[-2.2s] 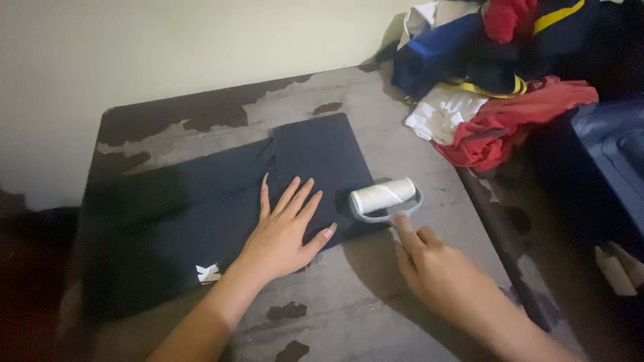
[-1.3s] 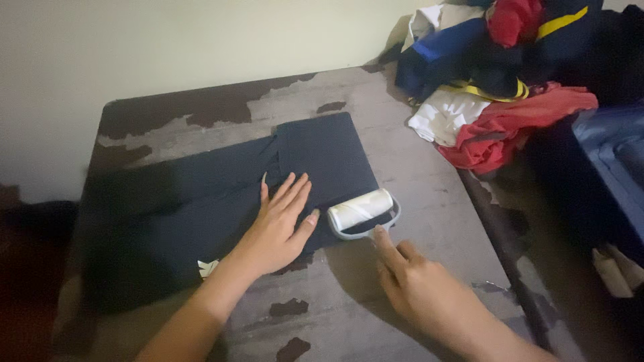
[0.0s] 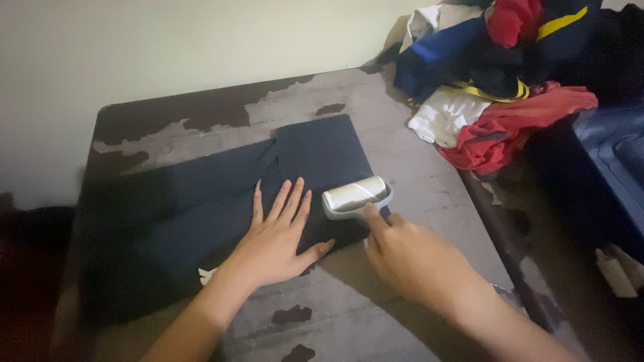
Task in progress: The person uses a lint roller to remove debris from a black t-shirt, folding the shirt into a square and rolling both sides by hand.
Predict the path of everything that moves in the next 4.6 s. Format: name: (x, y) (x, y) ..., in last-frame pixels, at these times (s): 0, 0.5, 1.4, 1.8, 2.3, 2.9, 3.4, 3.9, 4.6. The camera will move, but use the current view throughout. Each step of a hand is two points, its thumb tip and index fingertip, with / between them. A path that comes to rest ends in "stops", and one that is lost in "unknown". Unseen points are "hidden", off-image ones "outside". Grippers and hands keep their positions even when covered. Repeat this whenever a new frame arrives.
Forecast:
lint roller with grey handle: (356, 196) (361, 201) (370, 220) (374, 232) (338, 245) (320, 208) (318, 204) (336, 245) (338, 248)
left hand: (328, 249)/(303, 192) (330, 250)/(301, 193) (308, 218)/(302, 194) (297, 208)/(293, 189) (292, 204)/(287, 178) (269, 207)/(277, 169) (269, 207)/(272, 163) (287, 199)/(283, 175) (294, 203)/(286, 180)
right hand: (372, 242)/(372, 207) (381, 251)/(379, 214) (395, 272)/(392, 237) (406, 289)/(401, 265) (370, 312)/(359, 258) (337, 270)/(338, 225) (336, 262)/(337, 219) (368, 312)/(359, 257) (371, 304)/(360, 254)

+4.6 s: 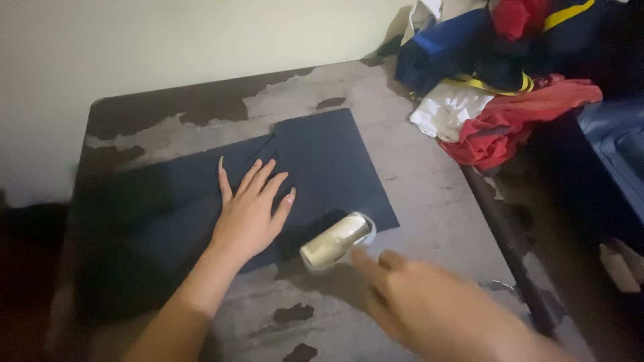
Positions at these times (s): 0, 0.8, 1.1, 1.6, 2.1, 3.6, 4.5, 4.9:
lint roller with grey handle: (336, 242) (406, 106) (400, 109) stops
black t-shirt with white logo: (215, 210) (215, 210) (232, 208) (237, 210) (241, 210) (271, 210) (273, 190) (276, 197)
left hand: (290, 198)/(282, 174) (322, 221)/(318, 203) (351, 255)/(345, 234) (382, 253)/(368, 228) (385, 233)/(382, 231) (313, 251)/(299, 210) (320, 245)/(311, 212) (335, 279)/(304, 211)
right hand: (369, 298)/(358, 249) (406, 143)/(416, 112) (399, 145)/(413, 115) (344, 130)/(372, 136) (334, 126)/(348, 111) (287, 143)/(295, 120) (335, 147)/(354, 118) (338, 177)/(361, 153)

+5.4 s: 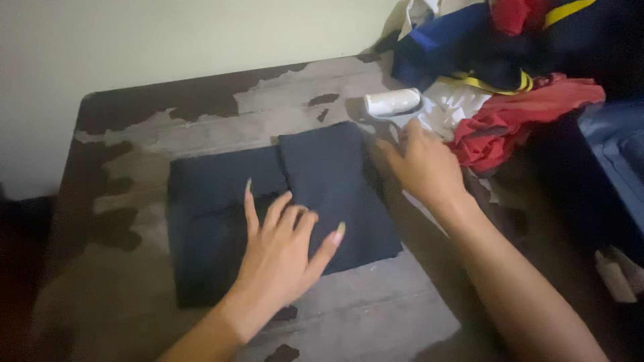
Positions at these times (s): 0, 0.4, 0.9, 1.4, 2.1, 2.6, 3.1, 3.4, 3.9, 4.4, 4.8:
lint roller with grey handle: (392, 104) (389, 111) (364, 152) (356, 140) (365, 156) (343, 156) (335, 148) (326, 129) (330, 137) (338, 161) (334, 159)
left hand: (334, 238)/(310, 220) (359, 213)/(351, 175) (349, 259)/(351, 220) (348, 259)/(350, 220) (347, 258)/(348, 221) (336, 246)/(337, 231) (314, 225)/(315, 211) (315, 226)/(315, 210) (314, 226)/(314, 212) (313, 225)/(313, 213) (294, 196)/(290, 206)
right hand: (381, 147)/(407, 132) (408, 141)/(418, 137) (387, 173)/(384, 157) (377, 165)/(375, 156) (391, 182)/(390, 172) (378, 185)/(375, 170) (355, 187)/(355, 162) (341, 169)/(343, 143) (348, 179)/(346, 151) (360, 204)/(362, 179) (357, 197)/(357, 174)

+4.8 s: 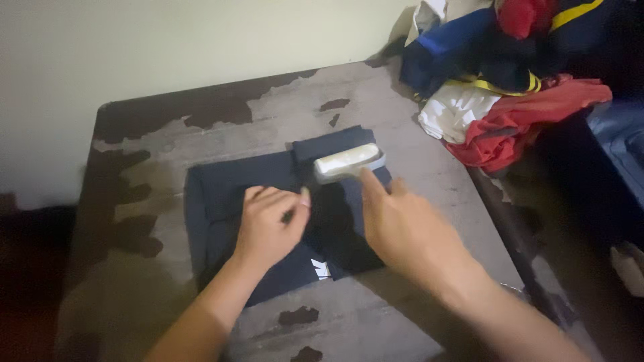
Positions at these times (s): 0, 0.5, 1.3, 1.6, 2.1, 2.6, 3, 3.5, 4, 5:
lint roller with grey handle: (347, 162) (323, 157) (317, 144) (311, 135) (328, 164) (348, 158) (393, 181) (397, 188) (384, 162) (389, 171)
left hand: (306, 199)/(302, 209) (281, 195)/(281, 176) (283, 197)/(280, 176) (284, 196)/(281, 176) (284, 197)/(280, 175) (314, 201)/(300, 170) (338, 239)/(305, 170) stops
right hand: (370, 198)/(369, 176) (346, 205)/(343, 173) (336, 177)/(334, 154) (328, 169)/(326, 146) (348, 200)/(348, 174) (388, 197)/(379, 166) (434, 229)/(425, 188) (438, 247)/(426, 200) (412, 213)/(408, 173) (432, 229)/(421, 190)

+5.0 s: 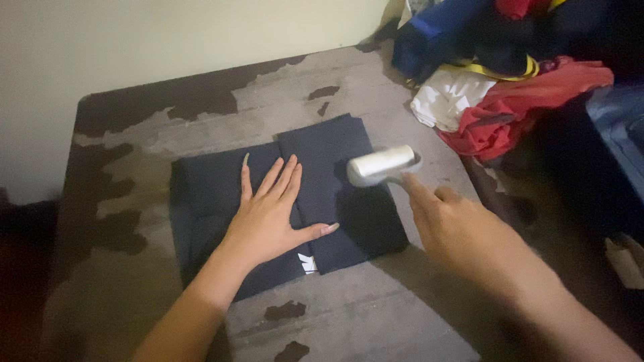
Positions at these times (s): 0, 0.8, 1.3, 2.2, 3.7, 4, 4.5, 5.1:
lint roller with grey handle: (382, 164) (394, 189) (373, 206) (349, 158) (366, 196) (336, 200) (324, 180) (317, 168)
left hand: (327, 234)/(295, 163) (328, 249)/(297, 163) (323, 259)/(295, 164) (323, 263)/(292, 165) (289, 179)/(290, 166) (264, 170)/(258, 149) (266, 174)/(259, 151) (267, 175)/(260, 151)
right hand: (426, 223)/(415, 184) (435, 241)/(424, 195) (409, 276)/(405, 221) (377, 202)/(376, 170) (400, 260)/(394, 207) (371, 280)/(362, 220) (361, 255)/(349, 196) (343, 229)/(340, 183)

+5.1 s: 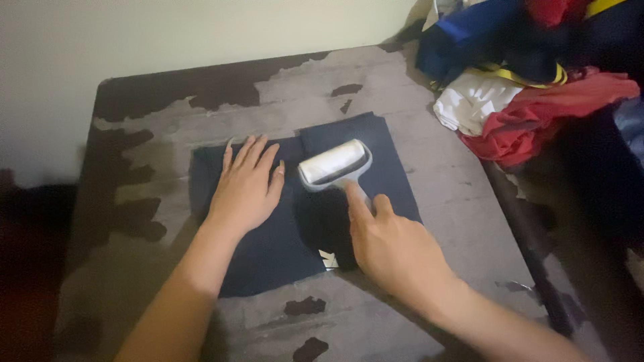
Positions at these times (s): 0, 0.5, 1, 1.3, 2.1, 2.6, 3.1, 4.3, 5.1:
lint roller with grey handle: (333, 164) (345, 189) (353, 197) (414, 182) (429, 231) (426, 219) (414, 190) (389, 222) (379, 196)
left hand: (280, 169)/(273, 145) (279, 168)/(271, 144) (277, 173)/(272, 149) (327, 193)/(325, 165) (332, 206)/(329, 172) stops
right hand: (358, 226)/(356, 180) (379, 255)/(373, 203) (397, 253)/(384, 203) (451, 234)/(445, 187) (488, 302)/(470, 246) (467, 285)/(460, 236) (448, 250)/(441, 202) (439, 303)/(426, 249) (413, 264)/(406, 211)

